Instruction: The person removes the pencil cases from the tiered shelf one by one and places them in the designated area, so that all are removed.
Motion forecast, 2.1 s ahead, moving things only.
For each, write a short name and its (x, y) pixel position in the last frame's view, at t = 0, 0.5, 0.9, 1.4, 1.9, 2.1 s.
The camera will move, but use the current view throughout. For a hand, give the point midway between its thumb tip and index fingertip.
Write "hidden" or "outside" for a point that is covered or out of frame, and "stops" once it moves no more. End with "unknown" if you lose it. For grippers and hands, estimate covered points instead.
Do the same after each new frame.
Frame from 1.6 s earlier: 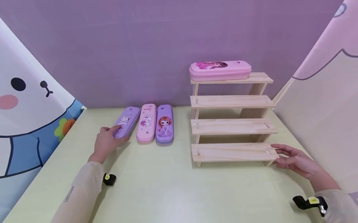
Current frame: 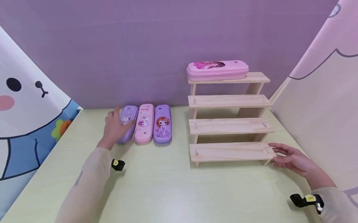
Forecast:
left hand: (124, 113) (141, 98) (156, 84) (181, 73) (197, 69) unknown

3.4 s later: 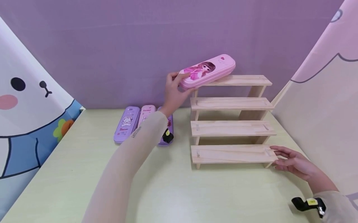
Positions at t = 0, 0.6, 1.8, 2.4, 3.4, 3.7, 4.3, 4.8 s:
pink pencil case with princess picture: (207, 71) (193, 77) (169, 89) (157, 95) (132, 106) (125, 108) (114, 111) (107, 115)
left hand: (192, 82) (177, 90) (153, 105) (142, 112) (119, 122) (112, 124) (102, 125) (97, 126)

